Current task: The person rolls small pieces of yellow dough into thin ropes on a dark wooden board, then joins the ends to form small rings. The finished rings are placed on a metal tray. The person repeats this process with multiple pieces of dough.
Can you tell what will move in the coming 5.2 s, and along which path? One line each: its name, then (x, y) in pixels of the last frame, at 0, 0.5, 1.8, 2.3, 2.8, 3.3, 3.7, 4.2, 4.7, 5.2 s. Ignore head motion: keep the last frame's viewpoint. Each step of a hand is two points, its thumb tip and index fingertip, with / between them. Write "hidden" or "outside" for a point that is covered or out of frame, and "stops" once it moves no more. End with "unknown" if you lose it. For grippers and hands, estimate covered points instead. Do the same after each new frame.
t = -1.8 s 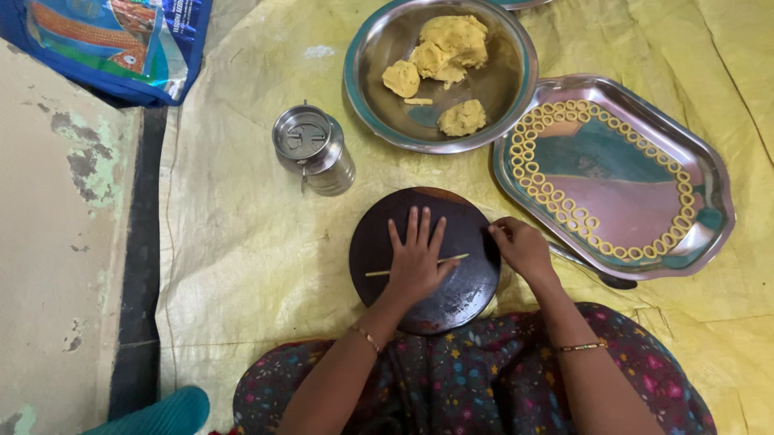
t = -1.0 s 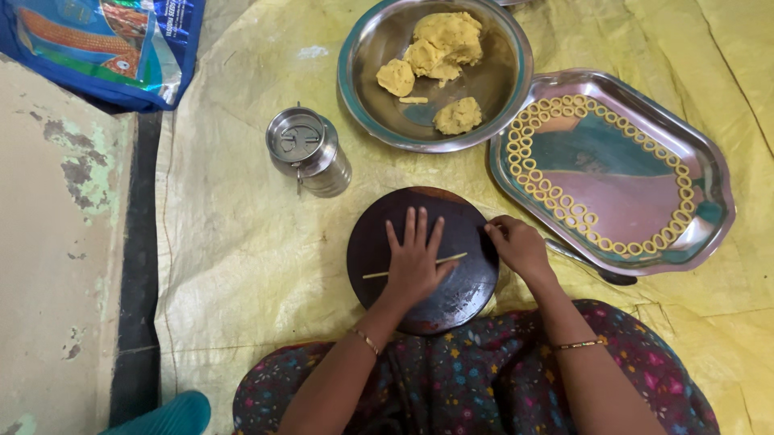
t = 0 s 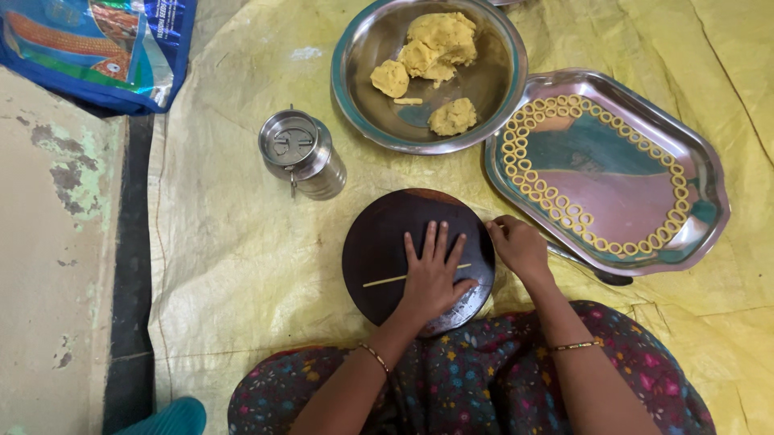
yellow dough rope: (417, 274) (405, 257) (418, 269) stops
left hand: (477, 282)/(461, 234) (474, 230)/(453, 189) (459, 366)/(439, 375) (471, 365)/(440, 369) (444, 348)/(441, 347) (425, 329)/(417, 315) (423, 328)/(416, 308) (399, 301)/(399, 299) (349, 265)/(351, 276) (413, 261)/(406, 251)
right hand: (489, 223)/(495, 224) (494, 221)/(500, 224) (514, 262)/(519, 253) (489, 287)/(491, 273) (465, 312)/(464, 290) (441, 325)/(431, 299) (437, 320)/(423, 293) (437, 326)/(430, 305) (500, 254)/(502, 252) (470, 264)/(467, 253)

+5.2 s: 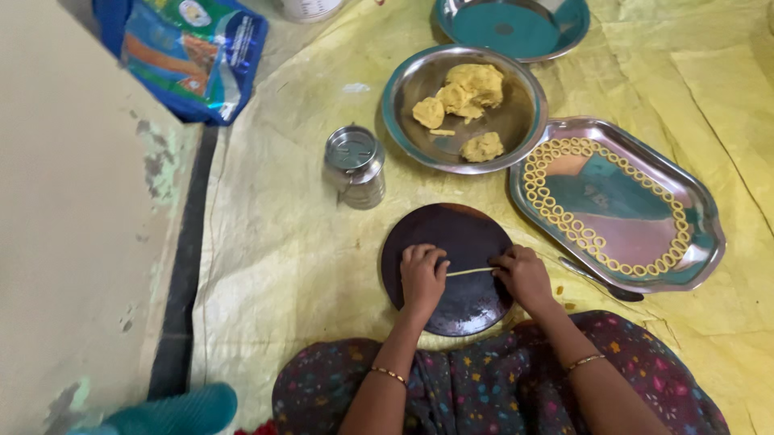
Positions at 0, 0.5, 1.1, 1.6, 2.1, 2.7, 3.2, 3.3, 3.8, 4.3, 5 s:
yellow dough rope: (457, 273) (461, 272) (465, 260) (470, 266) (466, 264) (460, 271) (450, 249) stops
left hand: (448, 264)/(443, 254) (462, 277)/(459, 270) (464, 264)/(468, 266) (471, 268)/(474, 268) (467, 264)/(471, 265) (466, 269)/(470, 274) (463, 268)/(458, 256) (468, 264)/(464, 253) (473, 267)/(470, 264) (471, 268)/(476, 273) (464, 266)/(470, 270)
right hand: (496, 272)/(493, 262) (495, 268)/(496, 261) (487, 274)/(484, 266) (482, 270)/(482, 255) (487, 261)/(488, 256) (475, 274)/(471, 270) (486, 268)/(486, 251) (485, 267)/(485, 252) stops

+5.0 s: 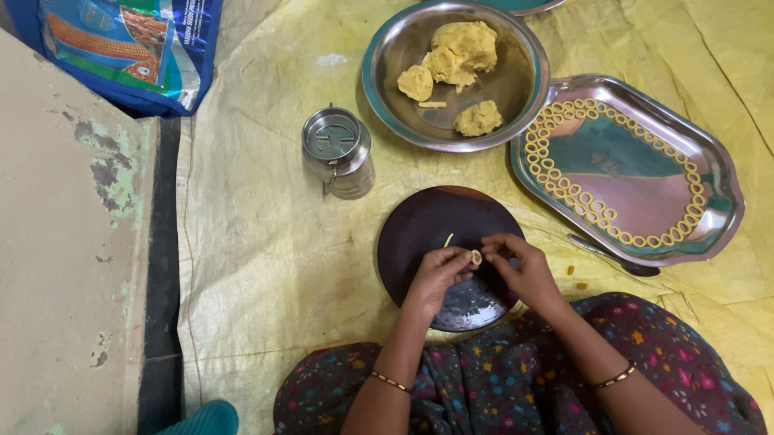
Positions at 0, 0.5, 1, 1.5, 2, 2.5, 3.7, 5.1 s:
small yellow dough ring: (475, 257) (473, 255) (471, 252) (467, 248) (462, 252) (465, 248) (485, 258) (626, 220)
left hand: (469, 255)/(475, 258) (464, 251)/(472, 253) (460, 247)/(468, 251) (465, 250)/(469, 249) (458, 245)/(464, 247) (455, 242)/(465, 246) (486, 264)/(480, 260) (462, 253)/(460, 250)
right hand: (490, 258)/(486, 242) (490, 256)/(487, 242) (490, 256)/(487, 242) (489, 256)/(484, 245) (488, 259)/(484, 247) (486, 259)/(481, 248) (497, 244)/(479, 249) (626, 221)/(624, 214)

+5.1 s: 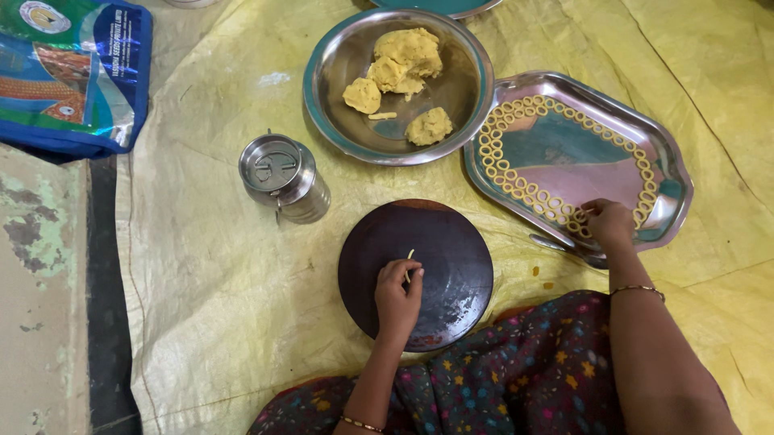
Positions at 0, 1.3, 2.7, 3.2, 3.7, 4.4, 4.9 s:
yellow dough rope: (408, 271) (409, 276) (409, 276) (409, 276) (409, 276) (426, 278) (433, 272)
left hand: (420, 270)/(419, 267) (379, 255)/(381, 254) (390, 256)/(393, 254) (388, 255)/(391, 253) (384, 254)/(388, 252) (387, 255)/(390, 254) (408, 271)/(400, 262)
right hand: (587, 212)/(585, 205) (550, 241)/(566, 233) (544, 234)/(545, 234) (526, 218)/(527, 218) (434, 246)/(428, 229) (452, 257)/(453, 252) (458, 260)/(457, 251)

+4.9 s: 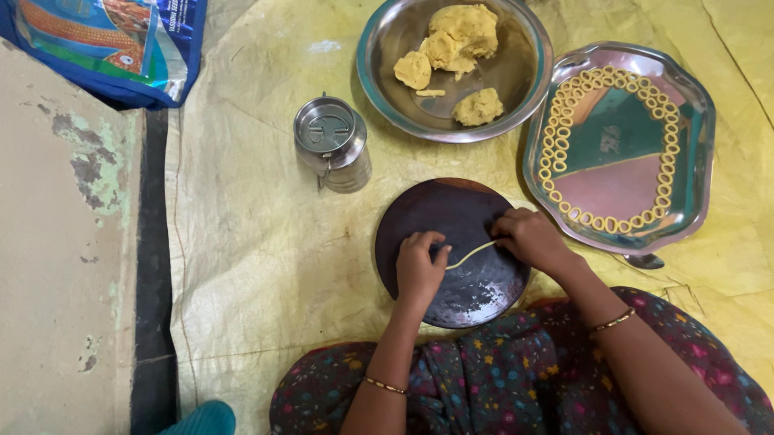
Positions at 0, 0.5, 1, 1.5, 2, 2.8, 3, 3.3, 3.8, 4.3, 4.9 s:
yellow dough rope: (472, 253) (470, 254) (459, 253) (450, 258) (450, 275) (452, 279) (453, 275) (453, 252) (463, 283) (458, 253) (464, 267)
left hand: (448, 248)/(442, 238) (437, 262)/(438, 262) (453, 240)/(424, 212) (507, 241)/(490, 198) (526, 286)/(512, 236) (528, 296)/(513, 247) (529, 280)/(511, 232) (505, 212)/(478, 174) (513, 300)/(493, 251) (474, 221)/(452, 183) (480, 261)/(460, 216)
right hand: (498, 243)/(498, 234) (498, 240)/(496, 227) (531, 253)/(534, 242) (539, 216)/(544, 212) (539, 211)/(544, 210) (533, 216)/(539, 214) (531, 218)/(538, 217) (529, 219)/(536, 218) (527, 221)/(533, 219) (524, 224)/(530, 222) (523, 225)/(526, 223)

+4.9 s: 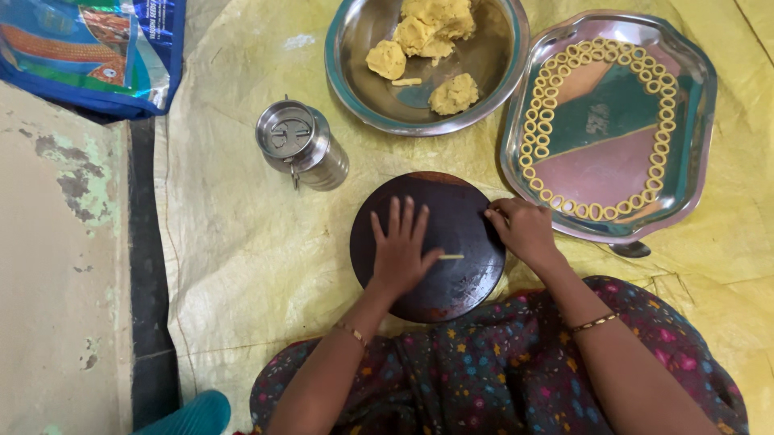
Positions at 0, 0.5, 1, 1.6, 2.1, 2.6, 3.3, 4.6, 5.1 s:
left hand: (443, 251)/(422, 207) (470, 228)/(451, 184) (473, 241)/(451, 197) (428, 272)/(410, 249) (403, 252)/(393, 237) (409, 250)/(409, 237) (432, 261)/(434, 240) (437, 251)/(441, 246) (429, 250)/(438, 249)
right hand: (487, 214)/(492, 211) (488, 209)/(497, 197) (489, 209)/(498, 198) (492, 216)/(498, 207) (460, 266)/(454, 249) (461, 259)/(459, 253) (454, 248)/(454, 240) (443, 246)/(446, 227) (444, 248)/(435, 236)

